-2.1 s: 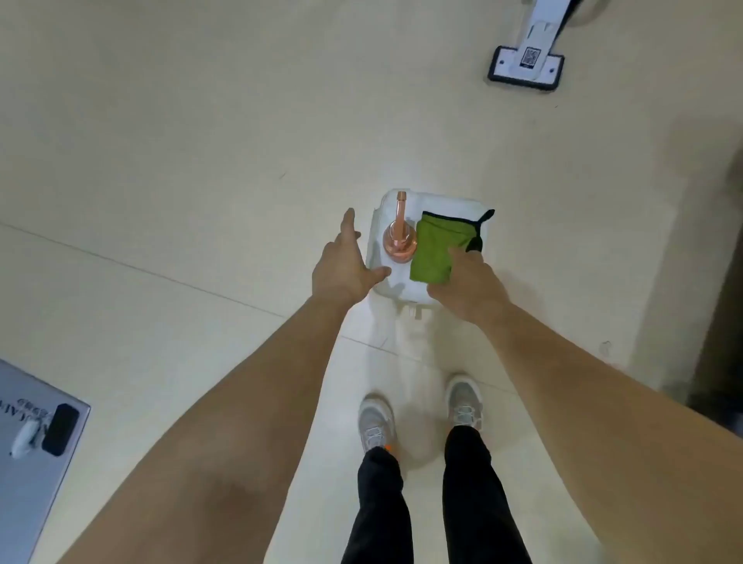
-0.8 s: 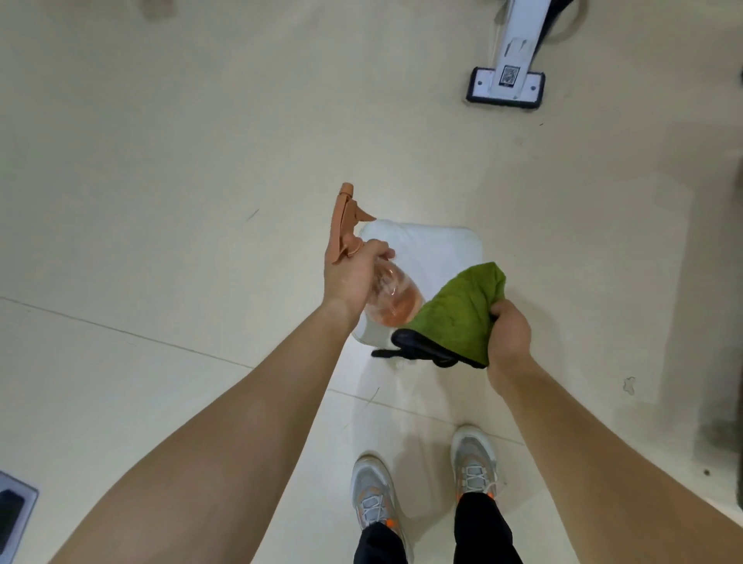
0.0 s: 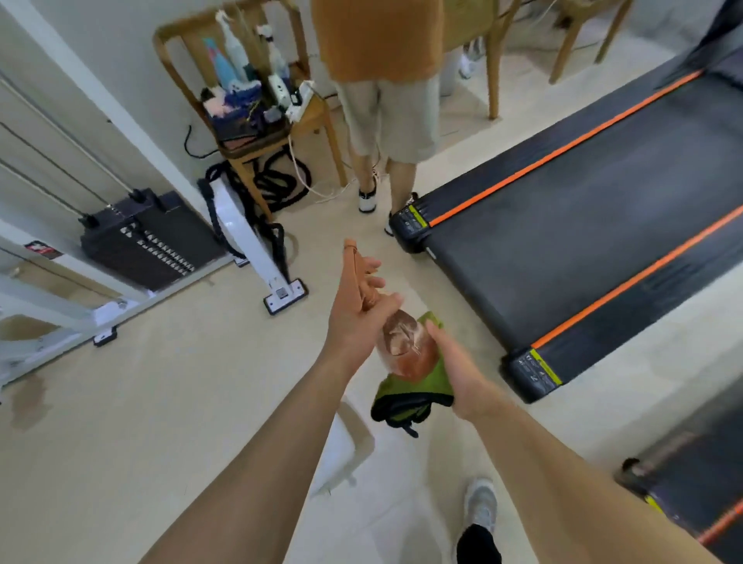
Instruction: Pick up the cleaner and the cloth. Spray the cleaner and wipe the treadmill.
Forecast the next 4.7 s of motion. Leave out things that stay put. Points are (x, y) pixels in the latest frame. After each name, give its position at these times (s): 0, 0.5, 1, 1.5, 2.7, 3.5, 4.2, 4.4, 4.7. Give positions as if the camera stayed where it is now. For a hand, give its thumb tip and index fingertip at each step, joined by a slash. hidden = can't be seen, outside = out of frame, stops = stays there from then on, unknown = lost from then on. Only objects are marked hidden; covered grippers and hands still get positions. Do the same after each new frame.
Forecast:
orange spray bottle: (392, 326) (688, 125) (656, 50) (685, 22) (719, 54) (682, 91) (690, 87) (691, 90) (680, 90)
green cloth with black trim: (416, 387) (656, 231) outside outside outside (727, 109) (733, 109) (742, 113) outside
left hand: (396, 297)/(358, 249) (694, 87)/outside (693, 30)/(730, 7) (732, 3)/outside (735, 48)/(742, 44) (705, 82)/(699, 87) (708, 85)/(708, 84) (711, 88)/(709, 88) (698, 86)/(692, 90)
right hand: (415, 321)/(408, 346) (653, 193)/(649, 216) outside outside outside (698, 118)/(711, 110) (706, 118)/(721, 111) (714, 122)/(729, 118) (723, 101)/(732, 101)

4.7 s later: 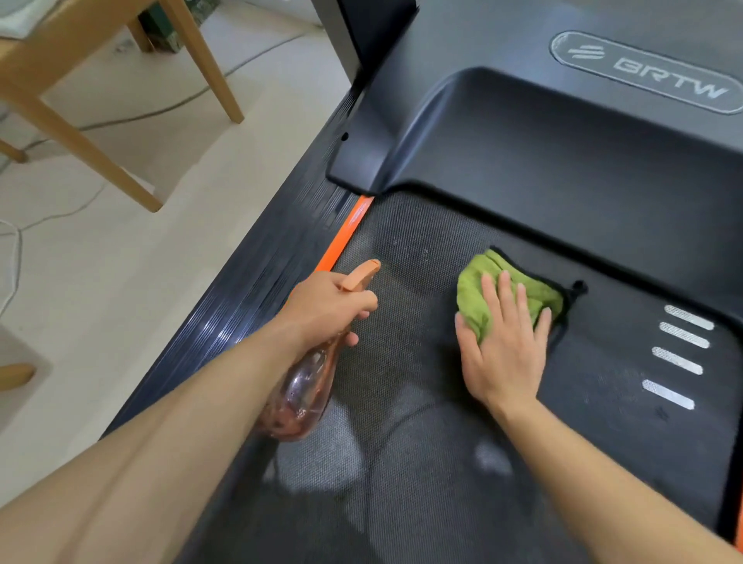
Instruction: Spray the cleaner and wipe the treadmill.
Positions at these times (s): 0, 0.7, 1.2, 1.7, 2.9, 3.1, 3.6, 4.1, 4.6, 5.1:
orange spray bottle: (316, 363) (286, 363) (292, 385) (276, 427) (245, 430) (257, 463) (245, 490) (250, 500) (238, 431) (237, 433)
green cloth with black trim: (507, 299) (420, 230) (441, 363) (472, 328) (346, 400) (394, 425) (404, 431) (477, 375) (387, 310) (398, 274)
left hand: (371, 302)/(364, 313) (337, 295)/(333, 308) (342, 318)/(341, 327) (340, 364)/(321, 370) (300, 363)/(297, 367) (312, 392)/(309, 397) (303, 407)/(289, 418) (319, 429)/(307, 434) (292, 357)/(296, 319) (286, 358)/(290, 319)
right hand: (459, 315)/(484, 280) (390, 270)/(387, 225) (406, 425)/(409, 355) (426, 361)/(449, 314) (335, 467)/(317, 395) (367, 494)/(365, 421) (374, 495)/(375, 423) (434, 427)/(451, 362) (357, 366)/(360, 306) (367, 315)/(369, 266)

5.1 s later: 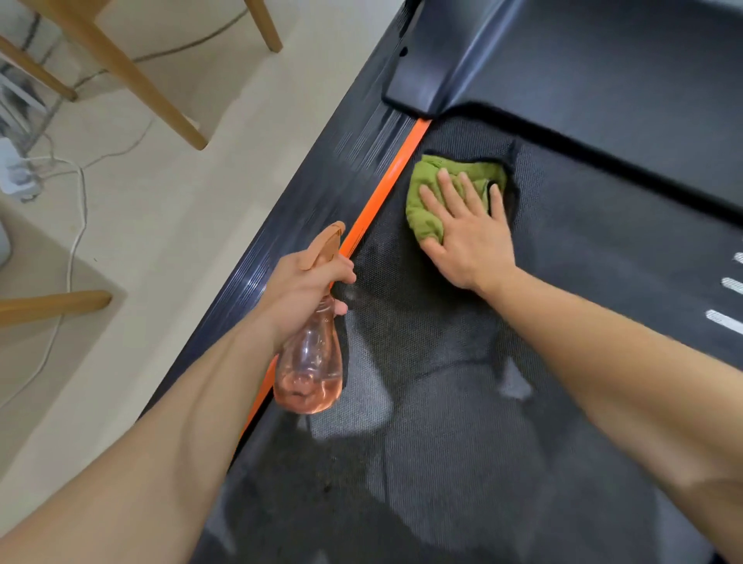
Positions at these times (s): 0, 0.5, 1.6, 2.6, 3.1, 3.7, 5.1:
orange spray bottle: (313, 335) (371, 323) (413, 374) (445, 333) (401, 301) (398, 313) (555, 336)
green cloth with black trim: (456, 200) (526, 226) (547, 419) (584, 327) (486, 281) (552, 248) (627, 444)
left hand: (356, 270)/(357, 237) (425, 267)/(435, 228) (484, 335)/(478, 338) (524, 286)/(508, 294) (453, 241)/(470, 206) (456, 261)/(464, 253) (644, 317)/(637, 317)
right hand: (423, 241)/(425, 193) (499, 272)/(496, 220) (503, 465)/(515, 396) (531, 361)/(552, 306) (458, 336)/(454, 276) (500, 296)/(511, 240) (563, 473)/(597, 412)

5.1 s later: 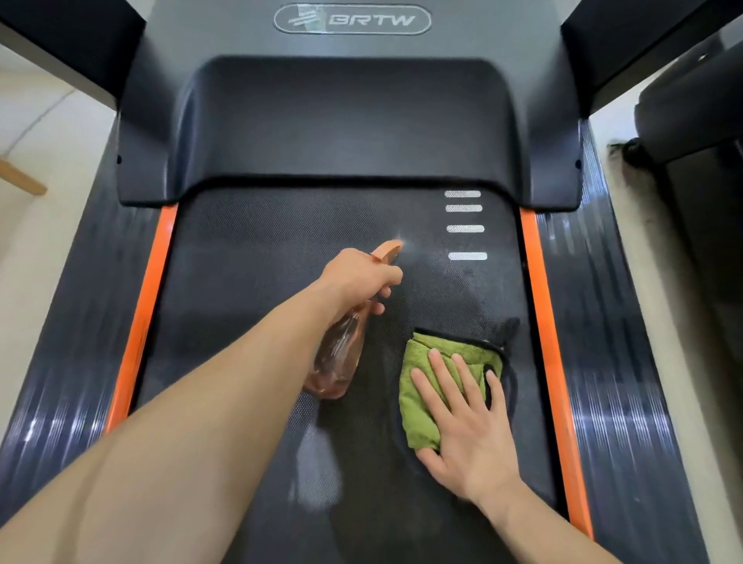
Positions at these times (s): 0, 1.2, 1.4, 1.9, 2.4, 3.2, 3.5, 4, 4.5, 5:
orange spray bottle: (345, 331) (345, 340) (315, 350) (273, 350) (311, 365) (386, 356) (357, 391) (362, 352) (337, 357) (367, 358)
green cloth with black trim: (449, 386) (451, 386) (454, 332) (375, 359) (444, 303) (486, 444) (487, 446) (478, 258) (452, 329) (491, 337)
left hand: (395, 283)/(392, 285) (402, 293)/(399, 297) (374, 307)/(372, 307) (325, 288)/(329, 274) (369, 312)/(366, 302) (451, 333)/(452, 332) (422, 360)/(416, 359) (426, 307)/(418, 309) (392, 308)/(388, 311) (431, 318)/(421, 322)
right hand: (417, 442)/(420, 373) (415, 439)/(420, 371) (423, 378)/(428, 319) (369, 418)/(345, 356) (412, 349)/(415, 291) (448, 503)/(456, 425) (449, 504)/(457, 428) (442, 289)/(448, 244) (427, 381)/(420, 327) (448, 380)/(462, 325)

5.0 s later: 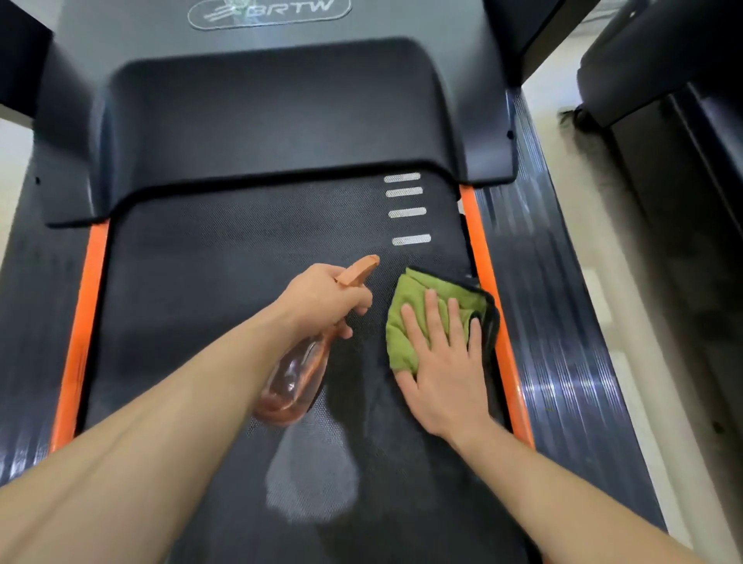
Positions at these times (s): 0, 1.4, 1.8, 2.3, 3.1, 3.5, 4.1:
orange spray bottle: (306, 355) (171, 414) (44, 509) outside outside outside outside
green cloth with black trim: (439, 319) (305, 412) (277, 338) (274, 438) (264, 543) (271, 527) (155, 418)
left hand: (368, 307)/(361, 312) (226, 350)/(233, 341) (124, 407)/(119, 385) (154, 490)/(155, 494) outside outside outside
right hand: (399, 366)/(411, 309) (317, 485)/(277, 430) (257, 385)/(251, 336) (243, 513)/(244, 438) outside/(243, 537) outside/(253, 514) (132, 487)/(123, 426)

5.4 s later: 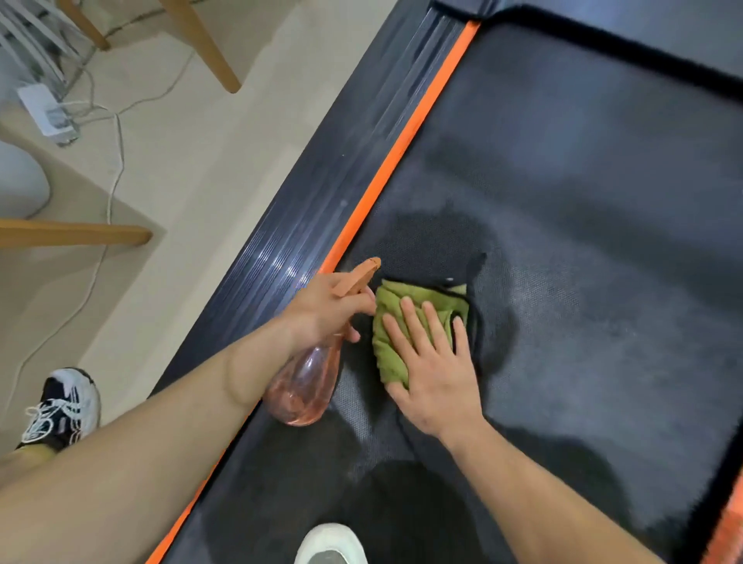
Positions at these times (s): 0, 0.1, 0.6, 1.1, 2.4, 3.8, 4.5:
orange spray bottle: (316, 358) (326, 365) (352, 370) (369, 366) (355, 321) (509, 382) (487, 390)
green cloth with black trim: (421, 329) (460, 365) (549, 401) (544, 407) (440, 336) (638, 499) (626, 500)
left hand: (380, 311)/(380, 294) (395, 325)/(394, 316) (429, 334)/(419, 339) (444, 341)/(434, 341) (427, 285)/(435, 255) (595, 391)/(589, 387) (576, 383)/(571, 386)
right hand: (391, 380)/(394, 319) (424, 416)/(431, 353) (491, 436)/(528, 384) (485, 431)/(525, 387) (428, 393)/(420, 325) (570, 514)/(611, 464) (554, 498)/(609, 464)

